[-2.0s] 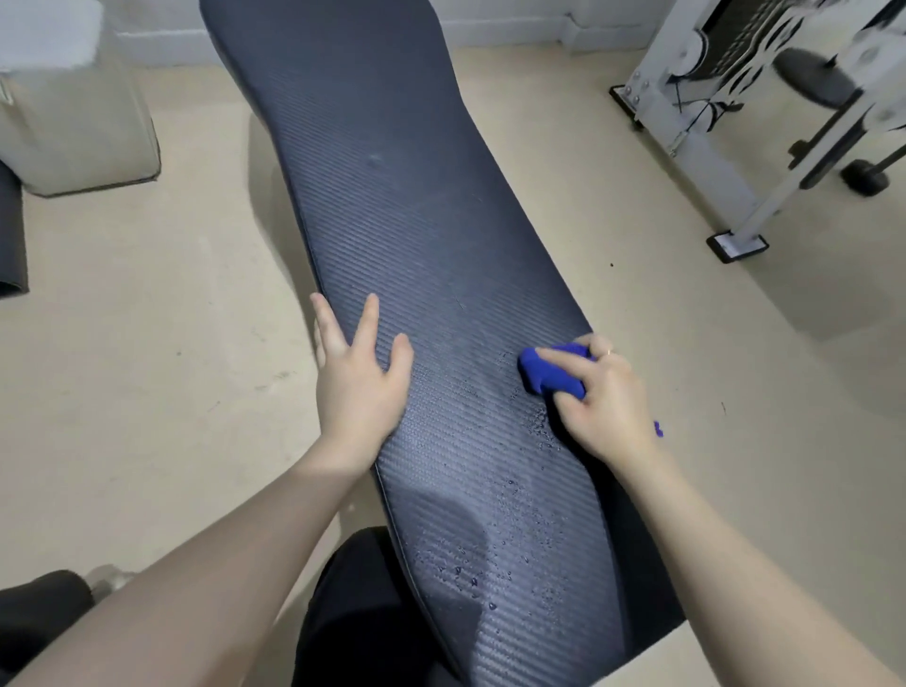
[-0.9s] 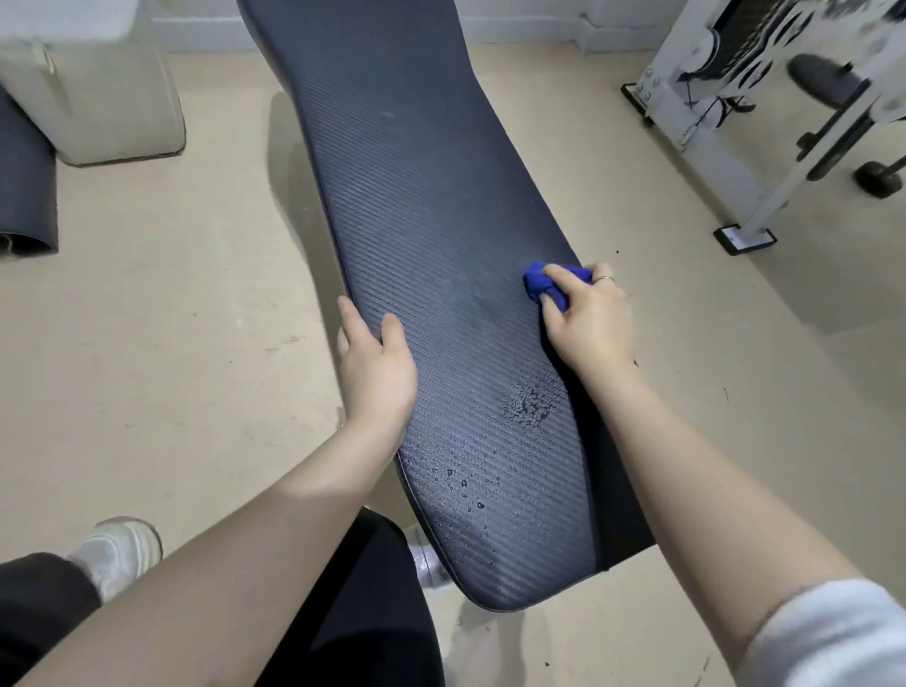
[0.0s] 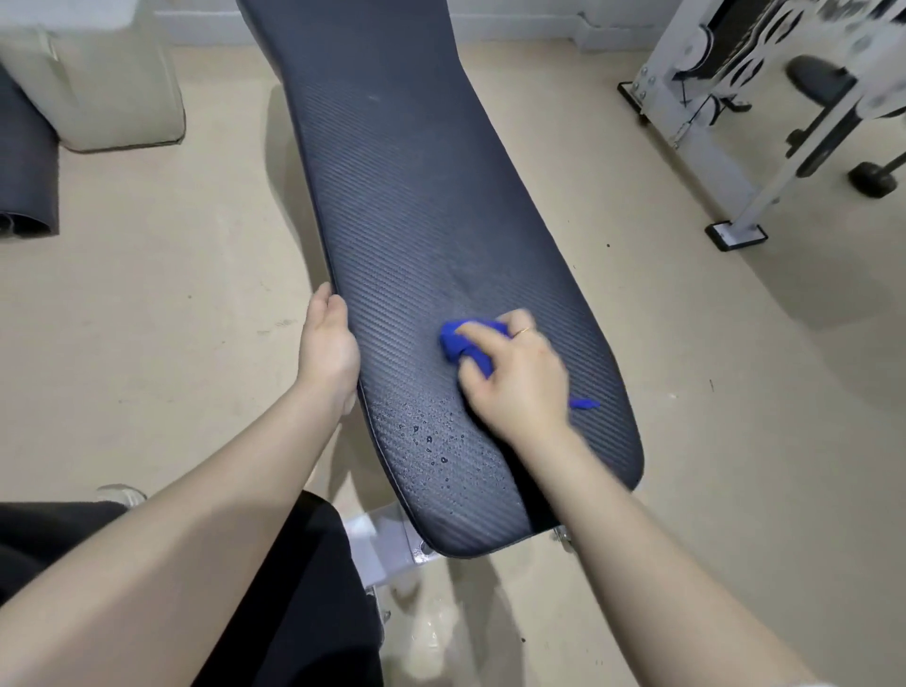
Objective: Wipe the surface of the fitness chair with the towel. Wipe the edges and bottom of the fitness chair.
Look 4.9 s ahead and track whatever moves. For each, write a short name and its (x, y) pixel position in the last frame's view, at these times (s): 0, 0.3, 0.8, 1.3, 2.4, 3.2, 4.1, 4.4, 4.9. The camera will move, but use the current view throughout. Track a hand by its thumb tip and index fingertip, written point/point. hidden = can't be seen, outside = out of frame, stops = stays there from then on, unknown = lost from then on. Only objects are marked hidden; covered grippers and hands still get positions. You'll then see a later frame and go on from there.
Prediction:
blue towel: (474, 344) (485, 311) (396, 375) (430, 489) (588, 351) (518, 301) (543, 354) (537, 283) (549, 410)
left hand: (342, 298)/(339, 287) (332, 332)/(321, 317) (317, 344)/(347, 333) (363, 406)/(357, 370) (392, 381)/(349, 373) (384, 367)/(350, 373) (408, 300)/(410, 268) (535, 282)/(546, 269) (543, 435)/(541, 398)
right hand: (467, 356)/(458, 333) (483, 320)/(473, 302) (396, 392)/(382, 370) (422, 506)/(422, 467) (587, 357)/(582, 334) (514, 310)/(504, 292) (532, 332)/(533, 301) (552, 245)/(526, 242) (533, 420)/(572, 382)

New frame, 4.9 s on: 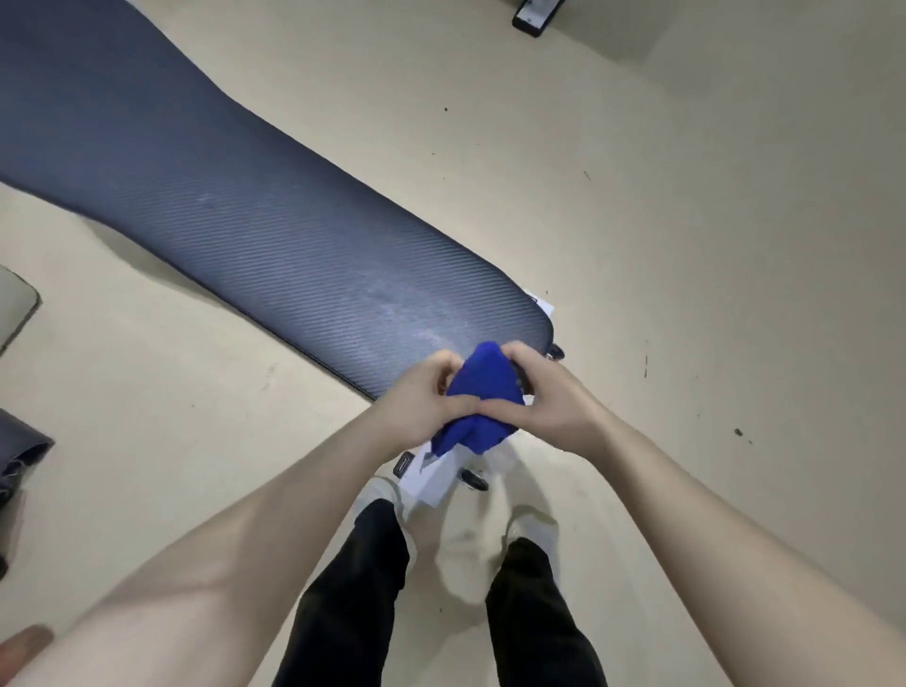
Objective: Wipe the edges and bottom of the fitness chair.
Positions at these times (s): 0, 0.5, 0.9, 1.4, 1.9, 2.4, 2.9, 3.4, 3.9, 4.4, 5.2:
blue towel: (481, 394) (502, 451) (544, 389) (558, 362) (559, 334) (529, 284) (480, 246) (377, 185) (357, 176) (333, 160) (264, 110)
left hand: (486, 401)/(476, 385) (438, 402)/(420, 414) (460, 385)/(463, 380) (464, 387)/(470, 377) (444, 416)/(443, 438) (517, 282)/(519, 271) (464, 231)/(464, 234) (361, 165)/(366, 168) (330, 161)/(349, 171) (304, 140)/(325, 151) (231, 87)/(244, 101)
right hand: (478, 407)/(482, 382) (521, 452)/(508, 442) (536, 398)/(532, 389) (547, 378)/(543, 362) (547, 344)/(547, 348) (524, 293)/(523, 279) (475, 248)/(482, 248) (382, 190)/(394, 190) (357, 172)/(368, 172) (340, 159)/(355, 163) (276, 116)/(287, 122)

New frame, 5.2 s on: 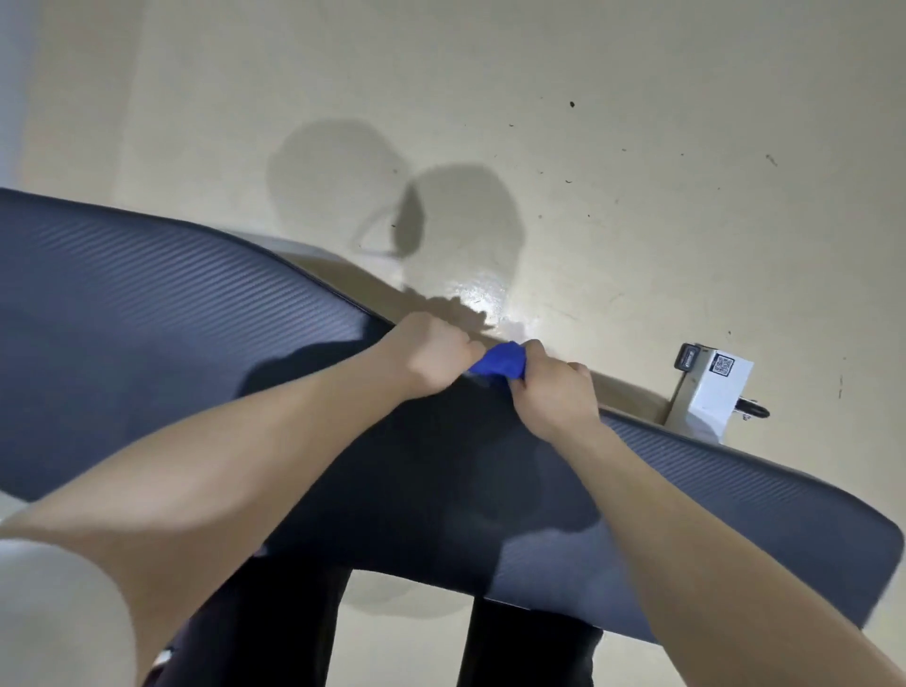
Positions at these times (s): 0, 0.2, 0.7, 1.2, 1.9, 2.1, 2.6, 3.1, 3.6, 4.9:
blue towel: (501, 361) (372, 301) (340, 280) (307, 256) (125, 197) (88, 185) outside outside outside (7, 514)
left hand: (453, 348)/(462, 347) (331, 273)/(355, 275) (289, 249)/(318, 250) (253, 237)/(275, 240) (53, 195)/(79, 196) (3, 182)/(43, 179) outside outside outside outside
right hand: (520, 366)/(526, 357) (381, 312)/(398, 303) (347, 289)/(369, 290) (306, 266)/(330, 264) (137, 203)/(160, 184) (102, 192)/(130, 178) outside outside outside outside/(10, 499)

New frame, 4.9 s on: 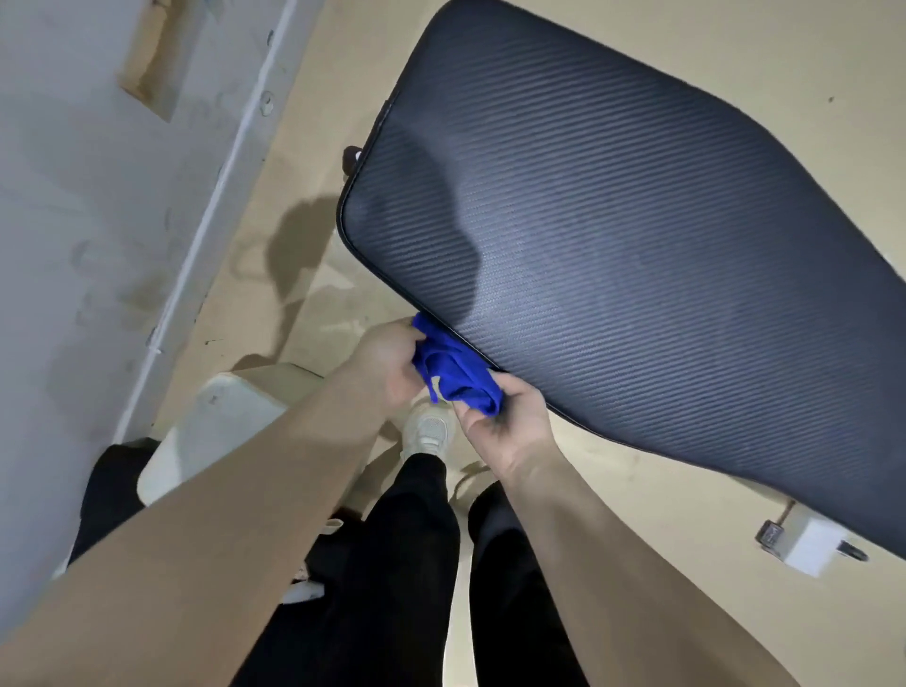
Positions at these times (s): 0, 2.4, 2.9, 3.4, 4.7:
blue towel: (456, 367) (878, 576) (905, 583) outside outside
left hand: (420, 352)/(445, 330) (872, 552)/(897, 566) unknown
right hand: (461, 380)/(456, 353) (882, 553)/(874, 545) unknown

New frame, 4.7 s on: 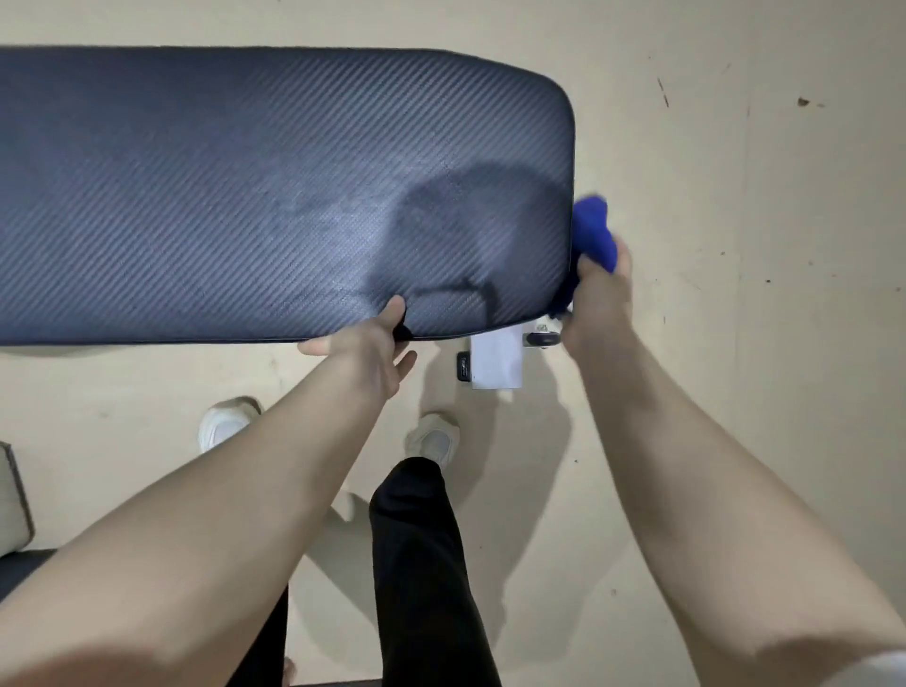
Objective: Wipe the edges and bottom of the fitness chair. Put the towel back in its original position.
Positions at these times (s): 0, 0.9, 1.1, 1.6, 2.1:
blue towel: (589, 241) (350, 380) (184, 404) outside outside
left hand: (386, 303)/(373, 319) (249, 319)/(293, 294) (69, 463)/(129, 373) outside outside
right hand: (574, 264)/(567, 243) (340, 342)/(338, 322) (164, 295)/(168, 336) outside outside

